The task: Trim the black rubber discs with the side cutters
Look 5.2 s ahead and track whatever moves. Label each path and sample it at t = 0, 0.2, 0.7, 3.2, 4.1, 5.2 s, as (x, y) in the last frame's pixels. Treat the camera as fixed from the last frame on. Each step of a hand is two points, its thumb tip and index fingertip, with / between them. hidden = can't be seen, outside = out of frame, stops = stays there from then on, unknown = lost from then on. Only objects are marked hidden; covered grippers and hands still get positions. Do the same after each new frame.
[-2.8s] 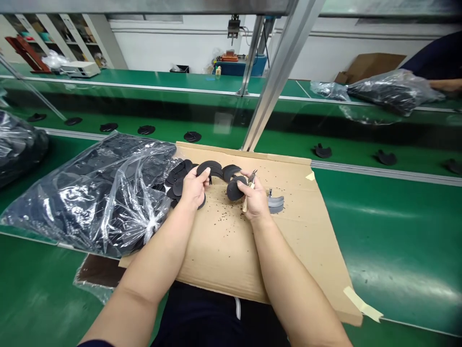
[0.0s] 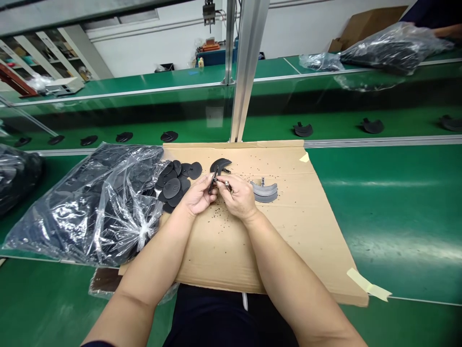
side cutters: (227, 185) (226, 185) (240, 182) hidden hidden hidden
curved black part with stem: (213, 181) (212, 182) (202, 128) hidden hidden hidden
left hand: (215, 174)/(215, 177) (215, 174)/(214, 176) (208, 137)/(204, 125) unknown
right hand: (219, 183)/(213, 180) (219, 183)/(213, 181) (230, 175)/(234, 171) unknown

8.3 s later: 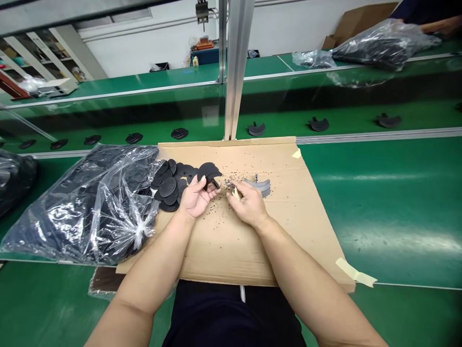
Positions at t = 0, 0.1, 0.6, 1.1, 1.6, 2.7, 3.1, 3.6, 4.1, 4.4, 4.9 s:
side cutters: (233, 190) (232, 189) (222, 197) (223, 200) (228, 196) (186, 171) (201, 160) (211, 186) (231, 180) stops
curved black part with stem: (209, 173) (210, 175) (206, 190) (209, 192) (210, 186) (182, 177) (178, 173) (191, 176) (202, 178) (210, 183) (213, 183)
black rubber disc: hidden hidden hidden hidden hidden hidden (198, 171) (205, 179) (212, 178) (215, 181) (216, 182)
left hand: (209, 176)/(205, 177) (209, 176)/(205, 175) (214, 181)/(215, 176) (215, 182)/(217, 179) (214, 179)/(214, 175) (183, 174)/(183, 172) (189, 175)/(184, 173) unknown
right hand: (229, 193)/(225, 182) (229, 194)/(224, 182) (224, 202)/(217, 190) (229, 205)/(220, 197) (227, 202)/(221, 199) (188, 183)/(186, 177) (201, 170)/(202, 164) (214, 187)/(208, 178) (218, 182)/(219, 179) (220, 182)/(221, 180) (219, 184)/(222, 184)

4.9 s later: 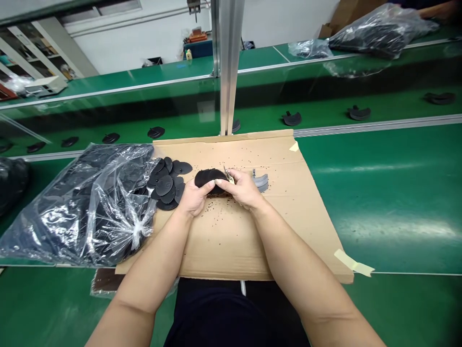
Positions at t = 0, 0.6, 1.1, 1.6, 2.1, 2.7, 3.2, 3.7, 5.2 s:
side cutters: (229, 176) (225, 183) (225, 183) (237, 175) (241, 173) (244, 170) (219, 182) (218, 182) (212, 188)
curved black part with stem: (211, 180) (209, 179) (205, 176) (194, 151) (185, 132) stops
curved black part with stem: (236, 125) (236, 125) hidden hidden hidden (199, 165) (194, 177) (195, 178) (199, 180)
left hand: (215, 182)/(213, 174) (208, 179)/(209, 175) (207, 173)/(203, 167) (200, 124)/(195, 115) unknown
right hand: (216, 180)/(220, 181) (214, 185)/(210, 180) (218, 182)/(214, 179) (227, 171)/(229, 170) (231, 168)/(232, 171) (231, 166)/(235, 163) (215, 185)/(212, 174) (221, 186)/(213, 175) (212, 194)/(208, 183)

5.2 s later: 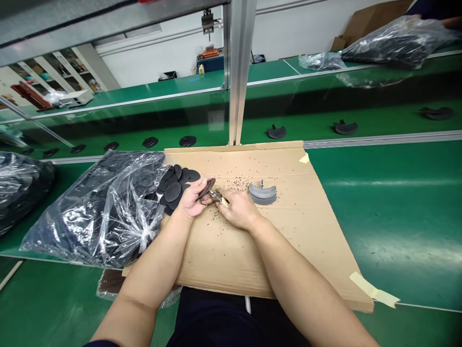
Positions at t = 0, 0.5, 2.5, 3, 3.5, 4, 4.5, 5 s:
side cutters: (218, 197) (219, 199) (206, 161) (235, 181) (235, 183) (232, 185) (227, 191) (229, 186)
curved black part with stem: (206, 188) (209, 190) (223, 181) (223, 182) (220, 184) (217, 183) (216, 186) (214, 182)
black rubber disc: hidden hidden (191, 165) (217, 181) (219, 182) (214, 182) stops
right hand: (218, 203)/(215, 192) (223, 206)/(218, 201) (190, 165)/(194, 160) (223, 181)/(225, 177) (221, 182)/(223, 183) (220, 182)/(222, 182) (218, 188)/(213, 185) (221, 183)/(220, 180)

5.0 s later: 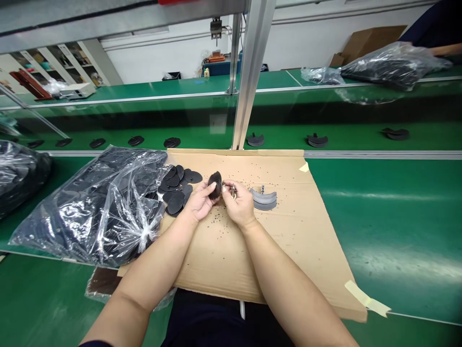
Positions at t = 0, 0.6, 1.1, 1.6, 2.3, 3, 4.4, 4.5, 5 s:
side cutters: (232, 190) (245, 187) (246, 189) (243, 182) (222, 192) (221, 194) (216, 199) stops
curved black part with stem: (214, 185) (201, 161) (191, 143) stops
curved black part with stem: (255, 141) (255, 141) (260, 139) (221, 133) (195, 187) (195, 187) (204, 191) (204, 191) (208, 194)
left hand: (217, 185)/(215, 180) (220, 138)/(219, 130) (250, 140)/(245, 133) (205, 124)/(205, 129) (203, 181)/(200, 175) (204, 182)/(200, 176) (208, 178)/(210, 181) (209, 178)/(210, 181) (212, 181)/(212, 184)
right hand: (225, 187)/(223, 183) (237, 181)/(236, 180) (240, 181)/(238, 182) (230, 180)/(241, 175) (217, 196)/(216, 185) (222, 198)/(214, 191) (214, 206)/(209, 194) (214, 206)/(209, 195) (220, 207)/(214, 204)

